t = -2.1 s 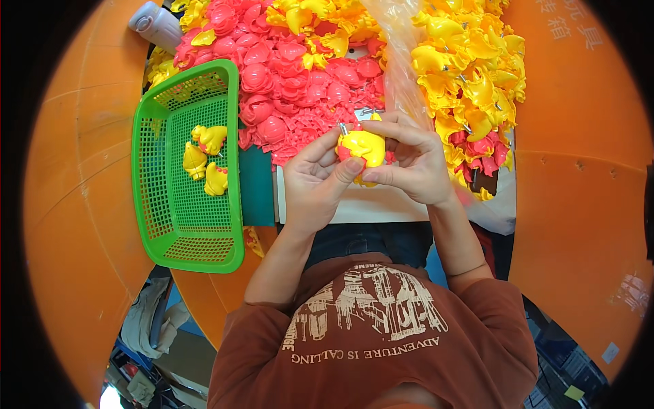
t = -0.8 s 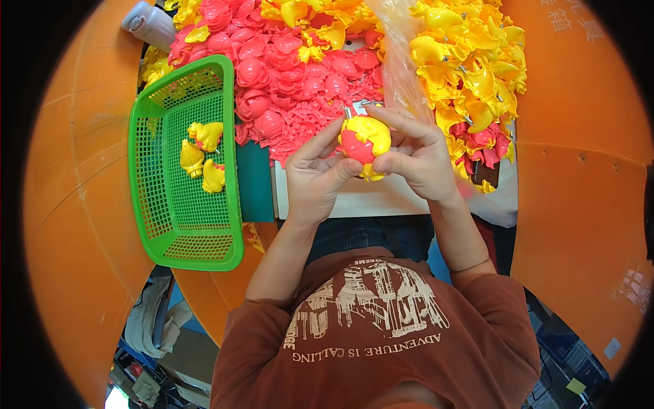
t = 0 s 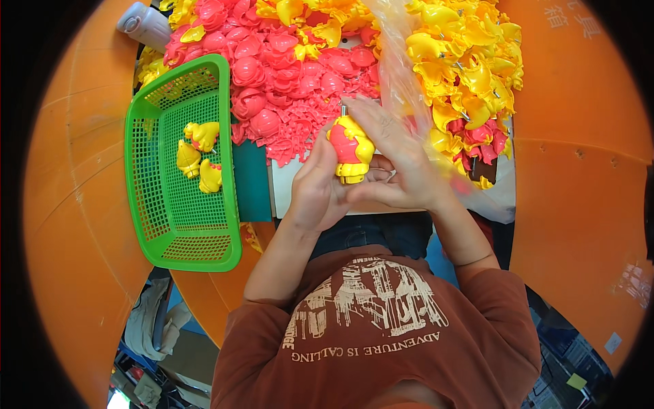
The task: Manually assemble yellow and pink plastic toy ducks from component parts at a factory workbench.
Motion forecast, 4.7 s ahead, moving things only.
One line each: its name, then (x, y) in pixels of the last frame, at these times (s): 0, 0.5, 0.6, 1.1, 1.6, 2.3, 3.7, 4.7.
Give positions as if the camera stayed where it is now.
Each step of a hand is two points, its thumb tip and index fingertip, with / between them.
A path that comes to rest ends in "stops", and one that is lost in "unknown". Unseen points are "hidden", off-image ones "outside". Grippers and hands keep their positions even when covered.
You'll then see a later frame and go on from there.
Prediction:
yellow and pink toy duck: (349, 148) (354, 155) (351, 153) (351, 156) (355, 159) (353, 152) (164, 165) (171, 190)
yellow duck body with metal pin: hidden hidden hidden hidden hidden hidden (430, 51) (398, 104)
left hand: (320, 134)/(356, 115) (320, 129)/(364, 122) (316, 130)/(361, 120) (309, 136)/(350, 119) (314, 136)/(354, 118) (368, 178)/(347, 129) (241, 120)/(274, 96) (393, 99)/(396, 94)
right hand: (351, 186)/(350, 112) (357, 196)/(350, 120) (355, 194)/(350, 119) (356, 194)/(348, 119) (363, 197)/(352, 121) (374, 136)/(352, 127) (459, 65)/(461, 52) (449, 111)/(449, 99)

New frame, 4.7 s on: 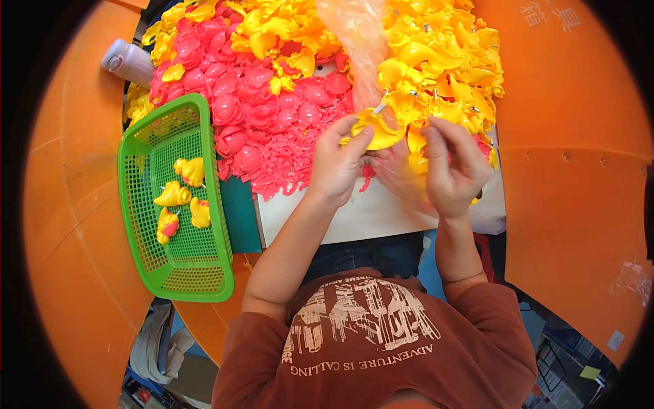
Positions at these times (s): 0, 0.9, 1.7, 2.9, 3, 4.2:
yellow duck body with metal pin: (376, 130) (311, 173) (302, 174) (252, 165) (248, 162) (315, 149)
pink duck belly piece: hidden hidden hidden (268, 108) (271, 111) (310, 162)
left hand: (370, 126)/(374, 119) (311, 168)/(309, 160) (314, 171)/(311, 164) (259, 162)/(259, 148) (256, 159)/(255, 146) (270, 150)/(310, 126)
right hand: (426, 134)/(424, 122) (338, 166)/(329, 153) (323, 173)/(319, 161) (273, 98)/(275, 102) (280, 98)/(279, 105) (325, 175)/(322, 165)

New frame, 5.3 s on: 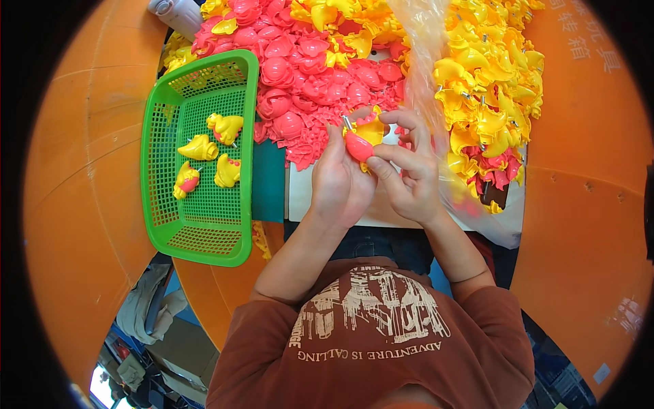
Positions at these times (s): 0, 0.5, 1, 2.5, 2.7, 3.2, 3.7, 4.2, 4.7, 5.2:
yellow duck body with metal pin: (368, 132) (334, 124) (324, 130) (365, 157) (362, 154) (361, 152) (360, 154) (358, 156) (363, 146) (365, 144)
pink duck belly piece: (358, 146) (321, 136) (308, 136) (354, 155) (352, 152) (354, 152) (352, 160) (353, 159) (348, 160) hidden
left hand: (326, 125)/(366, 108) (299, 124)/(333, 107) (290, 121)/(328, 109) (324, 122)/(372, 121) (320, 124)/(370, 120) (319, 125)/(363, 113) (314, 137)/(351, 113) (324, 146)/(348, 114) (368, 152)/(361, 121) (373, 156)/(364, 123)
right hand: (372, 163)/(371, 153) (343, 136)/(344, 116) (363, 45)/(369, 19) (369, 190)/(375, 133) (366, 189)/(370, 129) (365, 191)/(369, 123) (367, 192)/(362, 130) (365, 192)/(361, 123) (405, 115)/(365, 104) (394, 108)/(369, 132)

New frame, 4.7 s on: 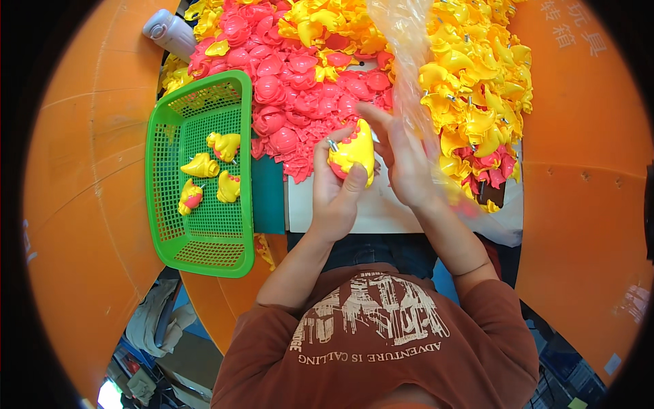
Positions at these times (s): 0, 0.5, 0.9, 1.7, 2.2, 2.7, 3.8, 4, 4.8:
yellow duck body with metal pin: (353, 155) (354, 154) (347, 150) (343, 132) (216, 151) (220, 141) stops
pink duck belly piece: (338, 170) hidden hidden hidden (218, 153) hidden hidden hidden hidden
yellow duck half shell: (356, 155) (356, 159) (349, 153) (343, 132) (213, 146) (220, 141) stops
yellow duck body with metal pin: hidden (433, 76) (433, 76) (433, 76) (433, 76) (434, 50) (336, 149) (344, 156) (324, 161)
left hand: (356, 161)/(349, 132) (362, 164)/(352, 133) (346, 150)/(348, 129) (318, 136)/(340, 123) (207, 160)/(253, 116) (310, 127)/(319, 119) (335, 144)/(334, 130) (347, 147)/(347, 133) (324, 152)/(320, 142)
right hand: (389, 123)/(353, 115) (379, 117)/(358, 142) (360, 121)/(352, 135) (350, 148)/(353, 131) (449, 78)/(445, 56) (451, 55)/(441, 45) (363, 131)/(362, 120) (363, 147)/(359, 134) (340, 128)/(333, 116)

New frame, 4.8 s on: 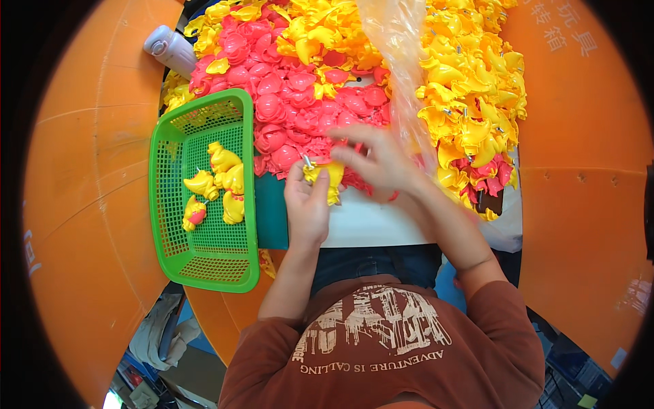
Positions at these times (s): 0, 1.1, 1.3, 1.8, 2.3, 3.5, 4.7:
yellow duck body with metal pin: (326, 178) (334, 154) (335, 152) (333, 156) (330, 153) (351, 157) (319, 174)
pink duck belly piece: hidden (364, 155) (363, 152) (362, 164) (361, 158) (345, 171) (306, 184)
left hand: (325, 169)/(322, 160) (356, 155)/(337, 140) (356, 150)/(341, 133) (353, 159)/(333, 140) (348, 156)/(329, 138) (313, 153)/(345, 137) (285, 164)/(318, 152)
right hand: (341, 145)/(334, 133) (373, 156)/(367, 131) (379, 151)/(375, 130) (375, 154)/(365, 133) (380, 153)/(371, 158) (360, 181)/(363, 175) (337, 97)/(336, 83)

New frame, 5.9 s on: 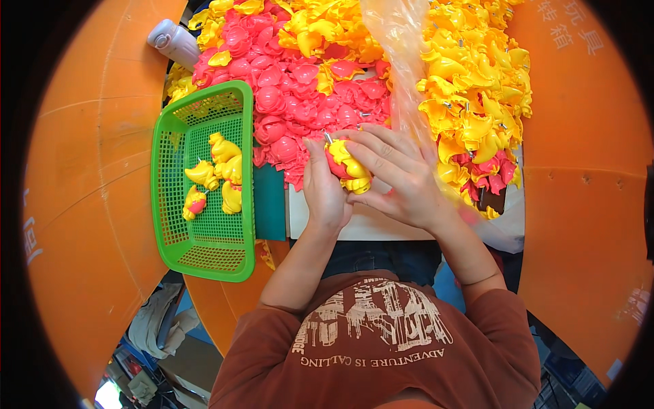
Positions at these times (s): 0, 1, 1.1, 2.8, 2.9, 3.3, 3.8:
yellow duck body with metal pin: (347, 167) (349, 168) (350, 168) (362, 160) (363, 161) (215, 145) (207, 143)
pink duck belly piece: (336, 166) (342, 172) (344, 173) hidden hidden (219, 154) (205, 148)
yellow duck half shell: (352, 162) (352, 162) (353, 162) (364, 164) (364, 165) (210, 143) (204, 140)
left hand: (303, 143)/(342, 130) (316, 154)/(343, 130) (317, 154)/(344, 130) (368, 170)/(357, 144) (367, 171)/(357, 144) (197, 167)/(221, 128) (336, 134)/(345, 126)
right hand: (355, 196)/(352, 145) (361, 201)/(354, 144) (362, 202)/(356, 144) (373, 129)/(365, 141) (371, 130)/(364, 142) (448, 109)/(445, 89) (453, 97)/(454, 92)

